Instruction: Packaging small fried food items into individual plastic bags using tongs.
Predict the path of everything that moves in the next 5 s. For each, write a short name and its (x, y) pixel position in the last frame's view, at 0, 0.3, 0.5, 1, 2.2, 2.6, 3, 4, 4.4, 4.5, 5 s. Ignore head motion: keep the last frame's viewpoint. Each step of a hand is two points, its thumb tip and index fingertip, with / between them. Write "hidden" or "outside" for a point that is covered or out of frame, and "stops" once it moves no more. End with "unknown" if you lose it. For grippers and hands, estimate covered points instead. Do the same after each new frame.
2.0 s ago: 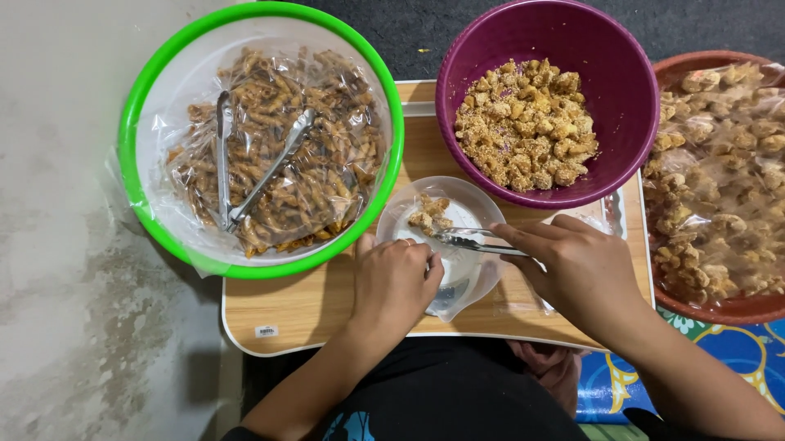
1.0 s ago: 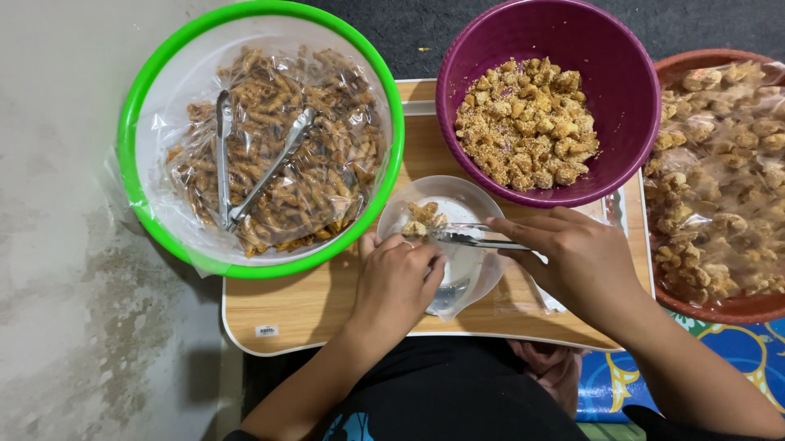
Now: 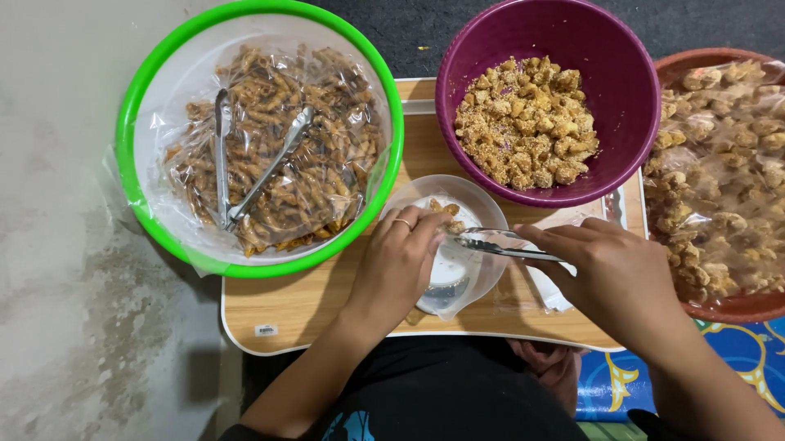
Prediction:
metal tongs: (509, 244) (500, 239) (502, 237) (557, 232) (534, 96) (527, 90) (580, 119) (527, 227) (515, 228) (507, 229) (500, 221)
fried sesame piece: hidden hidden hidden hidden (497, 105) (492, 102) (510, 122) (476, 224) (464, 228) (459, 233) (449, 243)
left hand: (437, 238)/(447, 220) (429, 236)/(452, 215) (439, 231)/(459, 206) (437, 226)/(451, 213) (438, 220)/(446, 210) (439, 220)/(447, 209) (440, 219)/(443, 211) (436, 225)/(441, 214) (435, 230)/(445, 212) (432, 231)/(446, 211) (424, 232)/(446, 210)
right hand: (544, 260)/(521, 230) (531, 252)/(511, 225) (531, 248)/(510, 222) (583, 238)/(569, 203) (580, 84)/(540, 84) (561, 83)/(540, 72) (596, 128)/(590, 101) (579, 244)/(545, 208) (559, 227)/(525, 210) (540, 230)/(515, 211) (522, 227)/(500, 208)

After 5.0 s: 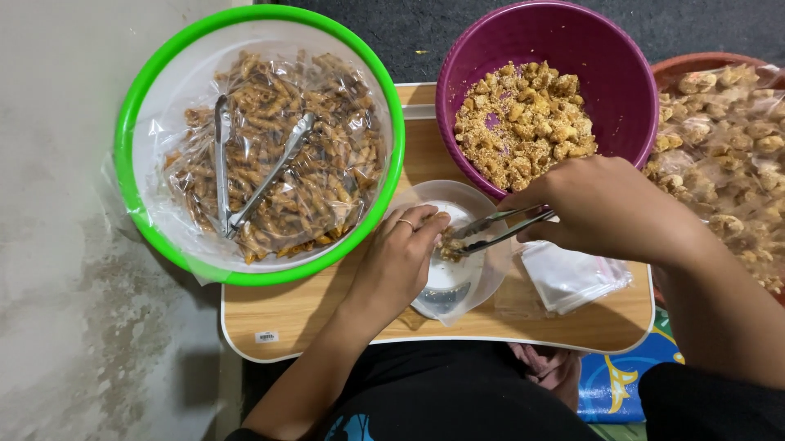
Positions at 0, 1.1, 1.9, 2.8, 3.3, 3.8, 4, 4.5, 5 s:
metal tongs: (500, 228) (506, 240) (587, 103) (617, 77) (629, 142) (618, 90) (606, 120) (507, 251) (500, 249)
fried sesame piece: hidden hidden hidden (567, 80) (544, 137) (564, 86) (555, 105) (445, 256) (442, 251)
left hand: (425, 239)/(446, 217) (439, 246)/(448, 214) (453, 248)/(451, 216) (438, 240)/(444, 214) (428, 236)/(444, 213) (454, 246)/(454, 214) (430, 237)/(446, 207) (398, 260)/(440, 218) (446, 256)/(444, 213)
right hand: (523, 234)/(500, 214) (533, 252)/(516, 224) (598, 109)/(596, 85) (632, 87)/(638, 55) (639, 162)/(635, 122) (624, 109)/(633, 78) (613, 140)/(610, 110) (535, 263)/(520, 234) (524, 265)/(509, 234)

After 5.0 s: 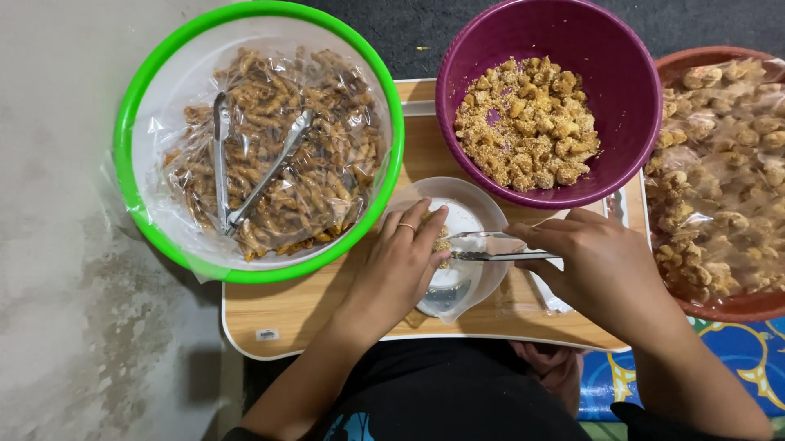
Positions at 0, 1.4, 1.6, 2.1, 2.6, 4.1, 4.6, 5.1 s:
metal tongs: (500, 246) (536, 78) (532, 79) (520, 93) (581, 106) (599, 66) (614, 83) (579, 93)
left hand: (446, 253)/(444, 210) (437, 245)/(443, 213) (435, 245)/(442, 212) (435, 245)/(443, 212) (430, 238)/(442, 211) stops
right hand: (525, 263)/(509, 231) (575, 36)/(555, 33) (559, 58)/(546, 46) (555, 79)/(533, 67) (615, 81)/(593, 79) (620, 75)/(602, 57) (623, 92)/(631, 63) (594, 113)/(587, 81)

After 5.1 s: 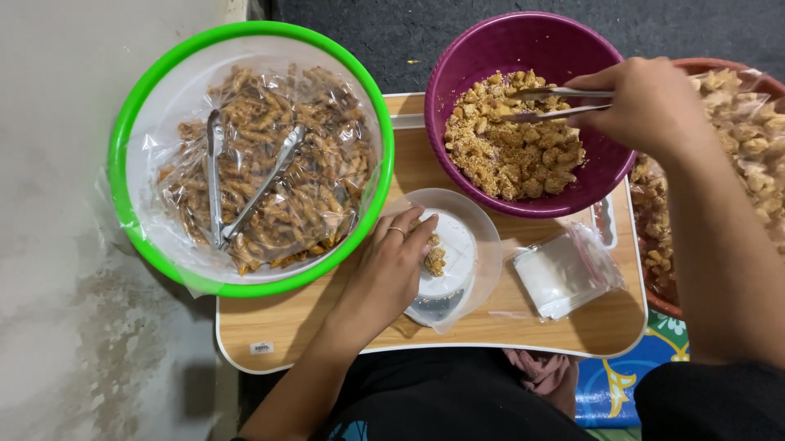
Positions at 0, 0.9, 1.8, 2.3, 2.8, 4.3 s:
metal tongs: (562, 104) (590, 124) (547, 236) (512, 247) (516, 236) (556, 153)
fried sesame piece: hidden (547, 138) (478, 247) (459, 247) (445, 241) hidden
left hand: (418, 248)/(434, 220) (418, 247)/(434, 221) (406, 256)/(429, 222) (416, 254)/(418, 223) (419, 255)/(422, 221) (452, 227)/(447, 228)
right hand: (577, 123)/(570, 92) (620, 123)/(596, 99) (585, 249)/(553, 207) (565, 252)/(525, 227) (544, 254)/(527, 220) (552, 206)/(570, 167)

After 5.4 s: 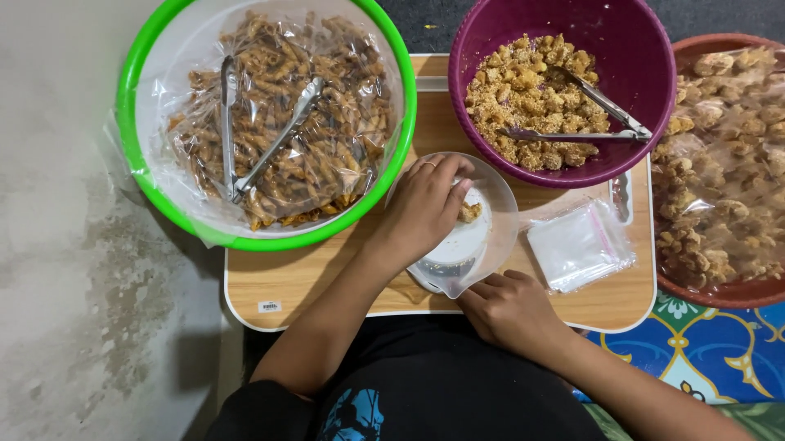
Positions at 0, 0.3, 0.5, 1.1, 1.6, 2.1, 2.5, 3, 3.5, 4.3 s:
left hand: (468, 181)/(471, 170) (469, 181)/(473, 165) (466, 182)/(474, 169) (458, 178)/(464, 183) (437, 176)/(449, 178) (443, 181)/(452, 180) (438, 174)/(449, 175) (440, 172)/(450, 174) (435, 171)/(447, 175) (455, 186)/(457, 168)
right hand: (464, 296)/(469, 301) (467, 296)/(473, 303) (469, 296)/(471, 300) (521, 249)/(513, 242) (482, 192)/(478, 174) (467, 187)/(469, 179) (504, 204)/(492, 188) (485, 208)/(486, 193) (476, 215)/(470, 201) (482, 203)/(483, 204)

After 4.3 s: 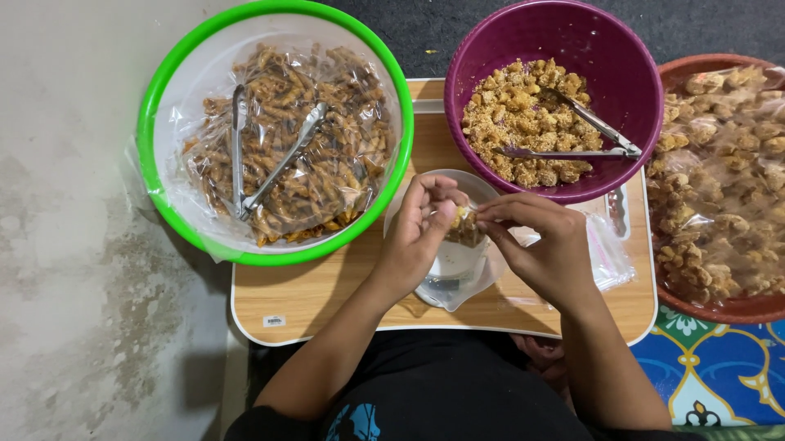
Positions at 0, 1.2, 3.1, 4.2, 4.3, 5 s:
empty clear plastic bag: hidden hidden (589, 257) (566, 257) stops
left hand: (451, 206)/(452, 188) (458, 202)/(462, 202) (464, 215)/(471, 208) (458, 219)/(466, 216) stops
right hand: (477, 222)/(477, 222) (483, 212)/(490, 204) unknown

